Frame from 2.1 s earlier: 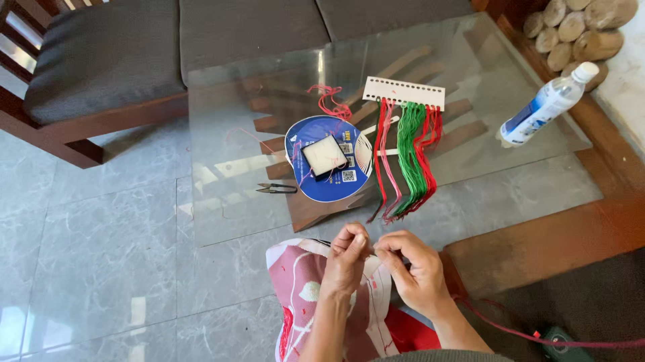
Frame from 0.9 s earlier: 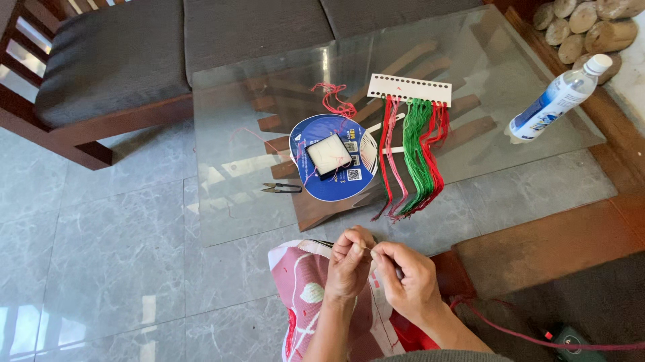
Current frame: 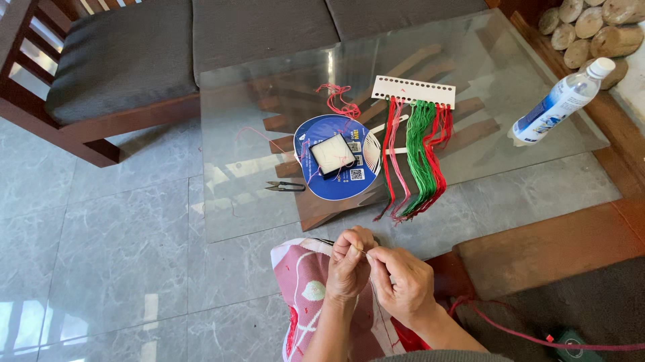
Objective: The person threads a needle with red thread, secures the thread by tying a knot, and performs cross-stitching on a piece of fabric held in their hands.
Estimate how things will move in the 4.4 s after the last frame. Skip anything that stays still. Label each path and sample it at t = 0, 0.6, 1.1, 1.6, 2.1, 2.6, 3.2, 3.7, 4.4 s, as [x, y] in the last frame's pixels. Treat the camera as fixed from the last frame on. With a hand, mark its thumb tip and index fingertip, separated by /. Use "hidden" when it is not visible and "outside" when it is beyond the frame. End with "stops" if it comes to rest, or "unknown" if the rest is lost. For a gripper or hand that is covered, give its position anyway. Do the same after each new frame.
left hand: [358, 248]/[359, 251] [359, 244]/[359, 248] [361, 245]/[362, 248] [361, 243]/[363, 250] [365, 242]/[364, 249] [366, 238]/[366, 244] [367, 238]/[372, 236] [361, 235]/[372, 234] [359, 236]/[362, 229]
right hand: [373, 255]/[372, 256] [376, 255]/[372, 255] [379, 255]/[373, 253] [383, 251]/[374, 250] [380, 251]/[374, 249] [387, 244]/[377, 249] [386, 239]/[380, 242] [383, 239]/[379, 242] [389, 233]/[385, 232]

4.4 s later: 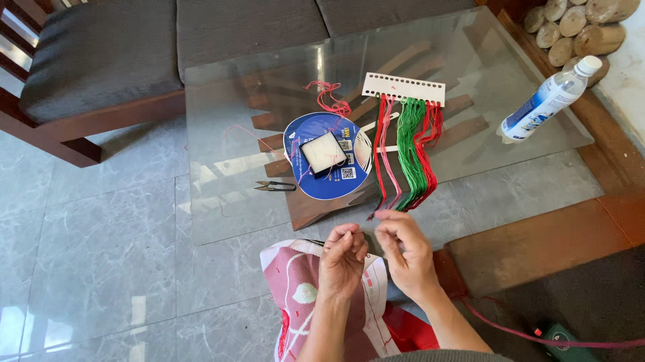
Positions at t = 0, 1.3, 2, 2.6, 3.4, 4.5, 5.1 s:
small sewing needle: hidden [381, 222] [367, 237] [361, 258] [364, 253] [356, 259] [353, 259]
left hand: [351, 236]/[354, 229] [358, 233]/[359, 234] [347, 249]/[349, 249] [350, 260]/[353, 261] [356, 240]/[355, 246] [348, 253]/[349, 256] [349, 255]/[350, 259]
right hand: [382, 234]/[378, 233] [390, 227]/[386, 226] [378, 242]/[374, 242] [370, 260]/[368, 254] [378, 257]/[373, 252] [369, 263]/[364, 256] [365, 265]/[361, 257]

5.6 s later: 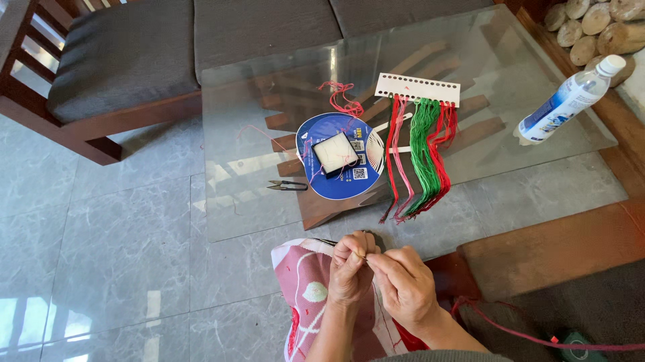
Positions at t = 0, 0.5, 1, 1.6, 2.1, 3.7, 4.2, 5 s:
small sewing needle: [363, 258] [367, 262] [372, 255] [373, 251] [369, 258] hidden [413, 234] [408, 233]
single strand of red thread: [381, 307] [381, 308] [382, 304] [381, 303] [382, 308] [379, 299] [379, 312] [379, 333]
left hand: [359, 255]/[360, 257] [363, 258]/[362, 261] [369, 253]/[369, 255] [370, 250]/[369, 249] [361, 259]/[365, 258] [386, 256]/[390, 247] unknown
right hand: [374, 261]/[371, 254] [376, 266]/[370, 267] [379, 260]/[375, 260] [378, 254]/[375, 255] [378, 261]/[372, 260] [405, 236]/[401, 232] [423, 239]/[420, 238] [416, 239]/[413, 237]

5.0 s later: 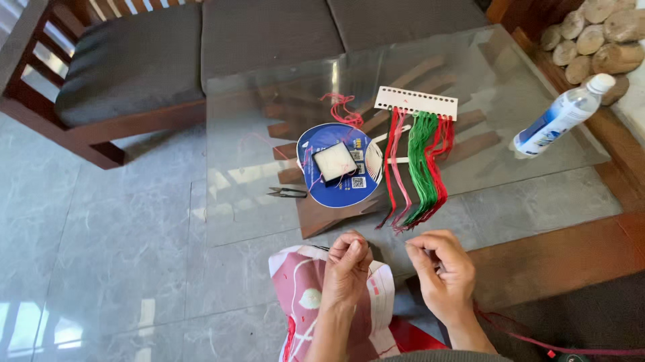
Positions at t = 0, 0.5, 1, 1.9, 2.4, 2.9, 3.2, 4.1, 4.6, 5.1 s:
small sewing needle: [404, 241] [392, 244] [381, 251] [368, 258] [368, 261] [365, 266] [361, 268] [362, 269] [362, 265] [367, 262]
single strand of red thread: [375, 342] [387, 348] stops
left hand: [360, 244]/[359, 243] [364, 250]/[364, 252] [365, 243]/[365, 248] [360, 255]/[361, 256] [358, 258]/[362, 260] [358, 263]/[359, 267] [357, 264]/[359, 267] [357, 265]/[359, 269] [357, 262]/[360, 267] [362, 260]/[364, 262]
right hand: [412, 248]/[409, 246] [401, 250]/[398, 250] [390, 256]/[387, 256] [382, 262]/[376, 256] [378, 264]/[375, 259] [375, 268]/[373, 264] [370, 269]/[368, 267] [370, 273]/[367, 271] [372, 269]/[369, 265] [380, 266]/[372, 261]

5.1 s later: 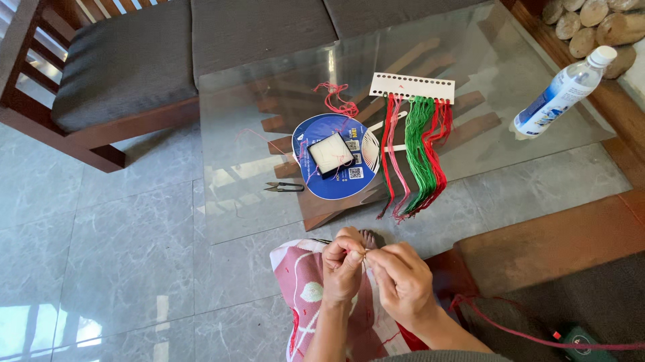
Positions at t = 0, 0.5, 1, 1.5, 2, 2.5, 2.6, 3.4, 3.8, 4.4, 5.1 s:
small sewing needle: [364, 254] [368, 254] [374, 240] [375, 238] [375, 238] [373, 234] [372, 234] [375, 235] hidden hidden hidden
left hand: [359, 252]/[362, 255] [364, 250]/[367, 252] [371, 240]/[371, 242] [369, 242]/[371, 237] [371, 245]/[369, 237] [373, 241]/[367, 235] [372, 242]/[366, 234] [372, 237]/[368, 232] [373, 234]/[376, 229] stops
right hand: [377, 258]/[369, 253] [375, 255]/[372, 256] [378, 241]/[376, 245] [379, 240]/[376, 242] [379, 240]/[376, 242] [377, 238]/[375, 237] [377, 238]/[374, 236] [380, 239]/[377, 230] [380, 232]/[378, 230] stops

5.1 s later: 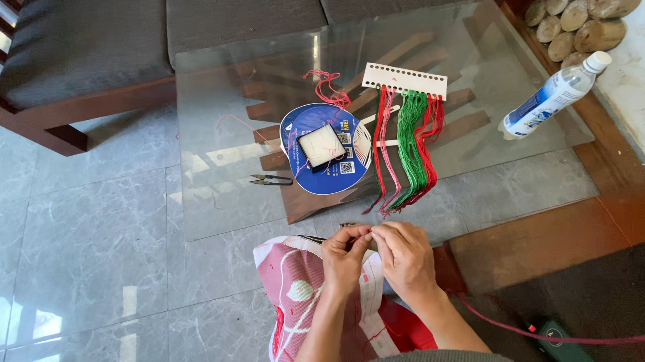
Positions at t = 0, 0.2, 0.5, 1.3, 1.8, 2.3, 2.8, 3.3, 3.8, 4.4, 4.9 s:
single strand of red thread: [375, 333] [375, 333] [374, 333] [374, 333] [375, 333] [374, 333] [375, 333] [374, 333] [377, 333] [377, 334] [377, 231]
left hand: [372, 235]/[370, 231] [371, 235]/[372, 230] [368, 234]/[369, 229] [368, 234]/[370, 230] [372, 235]/[373, 231] [372, 234]/[372, 230] [371, 234]/[370, 226] [373, 235]/[362, 213] [375, 236]/[364, 212] [372, 235]/[360, 213] [365, 242]/[354, 219]
right hand: [378, 233]/[375, 229] [380, 231]/[374, 230] [371, 232]/[370, 231] [376, 232]/[374, 230] [378, 231]/[373, 232] [376, 231]/[371, 228] [378, 232]/[372, 233] [379, 230]/[377, 233] [375, 232]/[372, 229] [390, 226]/[386, 231] [397, 214]/[401, 205]

